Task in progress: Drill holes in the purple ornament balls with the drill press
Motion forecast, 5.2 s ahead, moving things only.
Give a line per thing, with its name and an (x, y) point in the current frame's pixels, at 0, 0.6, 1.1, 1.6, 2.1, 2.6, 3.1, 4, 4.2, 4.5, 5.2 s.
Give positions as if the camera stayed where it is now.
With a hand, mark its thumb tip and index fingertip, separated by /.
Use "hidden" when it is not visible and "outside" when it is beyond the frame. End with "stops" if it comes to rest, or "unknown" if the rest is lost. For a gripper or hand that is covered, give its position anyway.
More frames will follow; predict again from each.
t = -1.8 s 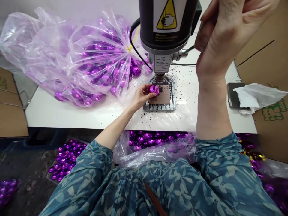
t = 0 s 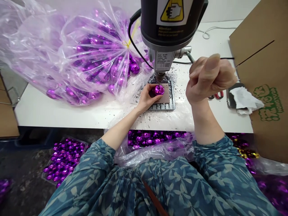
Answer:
drill press feed lever: (191, 59) (199, 40) (199, 38) (200, 36) (199, 40) (199, 41) (199, 43) (194, 53) (193, 54) (192, 56) (198, 49)
purple ornament ball: (159, 91) (155, 97) hidden hidden hidden hidden hidden hidden hidden hidden hidden
purple ornament ball: (135, 68) (135, 68) (134, 68) (135, 64) (152, 91) (158, 90) stops
left hand: (163, 96)/(157, 86) (160, 103)/(154, 95) (136, 73)/(138, 70) (134, 61)/(133, 59) (154, 96)/(149, 87) (159, 95)/(156, 85) (160, 96)/(157, 86) stops
right hand: (212, 58)/(196, 79) outside unknown

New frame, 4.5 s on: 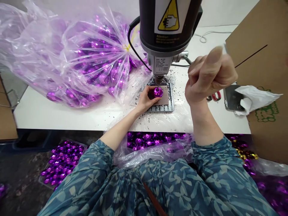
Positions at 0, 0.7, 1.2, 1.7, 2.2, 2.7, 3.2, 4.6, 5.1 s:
drill press feed lever: (189, 61) (193, 55) (194, 46) (195, 45) (195, 45) (195, 46) (195, 49) (191, 59) (189, 62)
purple ornament ball: hidden hidden hidden hidden (129, 68) (140, 78) (145, 88) (157, 92) (158, 92)
left hand: (162, 98)/(156, 89) (160, 98)/(155, 89) (142, 91)/(145, 91) (133, 68)/(131, 63) (136, 79)/(138, 72) (137, 74)/(139, 70) (146, 87)/(147, 86) (160, 99)/(156, 88) (160, 99)/(155, 88)
right hand: (215, 53)/(190, 75) (237, 3)/(201, 54) unknown

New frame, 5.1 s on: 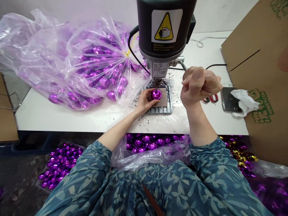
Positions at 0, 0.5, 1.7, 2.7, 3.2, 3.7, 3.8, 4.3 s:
drill press feed lever: (184, 67) (188, 54) (189, 49) (189, 51) (189, 52) (186, 61) (185, 64) (184, 66)
purple ornament ball: hidden hidden (129, 77) (152, 93) (157, 94) stops
left hand: (159, 101)/(154, 90) (158, 99)/(153, 91) (134, 82)/(131, 75) (154, 98)/(152, 89) (159, 101)/(155, 90) stops
right hand: (197, 72)/(186, 85) outside/(203, 23) outside/(205, 11) outside/(211, 8) outside/(211, 12) (222, 17)/(188, 45) (215, 37)/(186, 56) (203, 67)/(184, 82)

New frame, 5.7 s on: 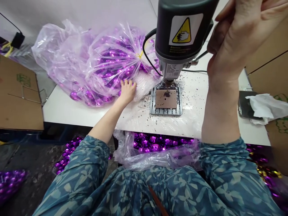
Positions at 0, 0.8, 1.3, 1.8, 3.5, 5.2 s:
drill press feed lever: (205, 53) (205, 55) (204, 55) (202, 65) hidden (206, 53)
purple ornament ball: (128, 85) (161, 93) (167, 96) (167, 96) hidden hidden
left hand: (133, 91)/(137, 87) (162, 95)/(159, 89) (168, 102)/(164, 92) (169, 102)/(165, 92) (139, 86)/(141, 86) (153, 88)/(153, 86)
right hand: outside/(226, 17) outside/(218, 21) outside/(232, 17) (236, 41)/(200, 61) unknown

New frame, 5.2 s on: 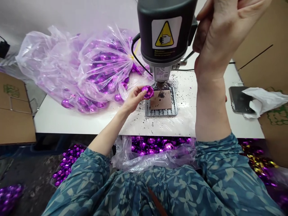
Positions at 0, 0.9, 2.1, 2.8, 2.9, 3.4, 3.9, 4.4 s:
drill press feed lever: (191, 53) (191, 55) (187, 71) (191, 54) stops
purple ornament ball: (148, 92) (160, 97) (160, 97) (155, 145) (155, 145) hidden hidden hidden
purple ornament ball: hidden hidden hidden hidden hidden hidden (148, 72) (145, 97)
left hand: (146, 90)/(146, 88) (163, 101)/(158, 93) (163, 101)/(159, 93) (163, 147)/(158, 139) (157, 130)/(155, 128) (154, 80)/(152, 74) (154, 71)/(150, 69) (145, 98)/(143, 92)
right hand: outside/(197, 20) outside/(204, 23) (200, 78)/(187, 90) outside/(203, 18) outside/(203, 16) outside/(202, 23) outside/(201, 24) outside/(200, 21)

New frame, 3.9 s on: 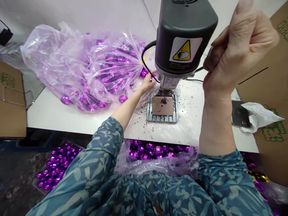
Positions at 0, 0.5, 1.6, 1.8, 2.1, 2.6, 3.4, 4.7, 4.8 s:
drill press feed lever: (201, 68) (201, 70) (205, 76) (204, 77) (202, 81) (198, 82) (201, 79) (200, 67) (199, 68)
purple ornament ball: (153, 78) (148, 102) (162, 103) (162, 103) (162, 103) (163, 103) (163, 103) hidden hidden
purple ornament ball: (144, 73) (144, 73) (144, 73) (144, 73) (144, 73) (144, 73) (144, 73) (147, 81) (147, 81)
left hand: (158, 77)/(155, 74) (149, 103)/(147, 97) (164, 109)/(161, 99) stops
right hand: outside/(215, 46) outside/(214, 43) (260, 27)/(204, 50) (253, 25)/(205, 54) (240, 52)/(204, 73) (219, 79)/(197, 91) (240, 50)/(204, 76) outside/(214, 56) outside/(217, 56)

